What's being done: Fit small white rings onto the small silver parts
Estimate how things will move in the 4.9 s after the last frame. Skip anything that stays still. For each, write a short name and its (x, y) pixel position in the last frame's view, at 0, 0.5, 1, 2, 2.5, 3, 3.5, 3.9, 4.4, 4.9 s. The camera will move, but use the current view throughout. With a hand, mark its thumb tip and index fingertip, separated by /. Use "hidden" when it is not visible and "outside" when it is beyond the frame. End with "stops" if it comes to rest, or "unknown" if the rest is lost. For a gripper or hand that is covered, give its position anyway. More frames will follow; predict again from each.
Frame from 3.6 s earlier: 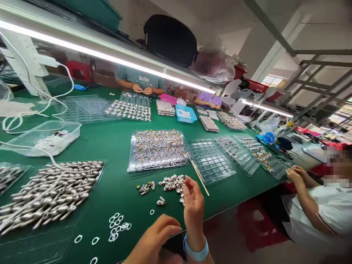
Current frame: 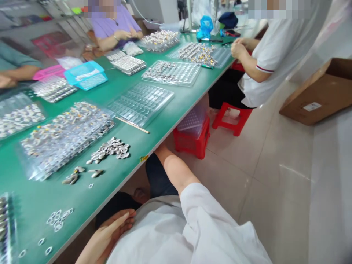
small silver part with yellow tab and ring: hidden hidden hidden (52, 205) (33, 220) (48, 204) (57, 199) (60, 195) (66, 195) (67, 197)
left hand: (131, 212)/(133, 211) (116, 210)/(129, 209) (87, 242)/(102, 232) (36, 227)/(60, 207) (18, 229)/(32, 219) (43, 210)/(49, 202) (54, 202)/(66, 193) (61, 198)/(71, 188) (60, 199)/(72, 191) (63, 199)/(76, 191)

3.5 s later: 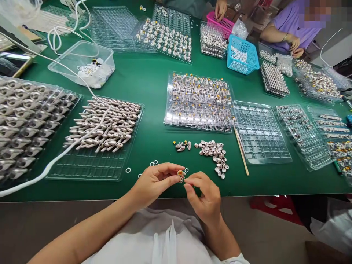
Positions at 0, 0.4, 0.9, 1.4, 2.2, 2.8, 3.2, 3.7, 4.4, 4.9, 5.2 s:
left hand: (181, 179)/(184, 171) (184, 178)/(188, 172) (183, 177)/(186, 174) (182, 177)/(186, 174) (181, 180)/(185, 174) (180, 179)/(182, 177) (179, 180)/(182, 174) (181, 183)/(179, 182) (179, 183)/(183, 177) (178, 178)/(181, 180) (178, 179)/(184, 172)
right hand: (188, 186)/(185, 183) (187, 180)/(185, 177) (189, 179)/(188, 177) (188, 178)/(184, 174) (187, 176)/(188, 176) (185, 177)/(185, 178) (185, 177)/(184, 176) (184, 181)/(183, 182) (183, 180)/(182, 181) (181, 183)/(179, 185) (184, 179)/(181, 181)

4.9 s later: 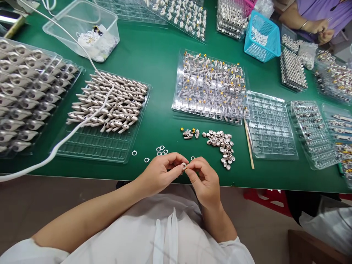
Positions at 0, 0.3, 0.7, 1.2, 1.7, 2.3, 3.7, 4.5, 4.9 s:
left hand: (185, 166)/(188, 167) (186, 166)/(190, 160) (184, 167)/(191, 163) (186, 168)/(191, 165) (186, 167)/(190, 164) (182, 166)/(191, 167) (181, 167)/(186, 166) (180, 166)/(180, 168) (180, 168)/(179, 170)
right hand: (188, 170)/(187, 172) (192, 167)/(189, 168) (190, 168)/(188, 169) (189, 167)/(186, 166) (189, 168)/(185, 166) (190, 169)/(185, 166) (186, 169)/(187, 169) (184, 168)/(185, 170) (184, 173)/(182, 166)

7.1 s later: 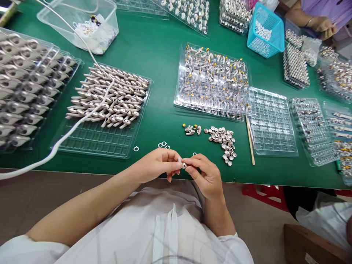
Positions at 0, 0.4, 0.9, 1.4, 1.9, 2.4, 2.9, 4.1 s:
left hand: (186, 165)/(180, 169) (184, 167)/(179, 172) (186, 165)/(188, 156) (182, 165)/(189, 165) (181, 166)/(189, 165) (181, 167)/(187, 167) (179, 167)/(186, 168) (180, 170)/(185, 169)

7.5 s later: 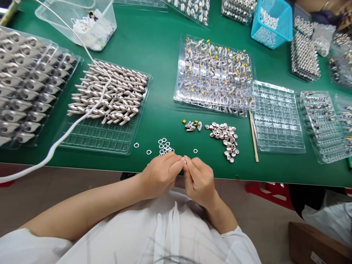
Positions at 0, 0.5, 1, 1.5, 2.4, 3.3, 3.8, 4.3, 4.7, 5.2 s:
right hand: (187, 169)/(182, 157) (187, 168)/(182, 157) (189, 166)/(183, 157) (192, 169)/(190, 156) (194, 167)/(190, 159) (191, 169)/(190, 161) stops

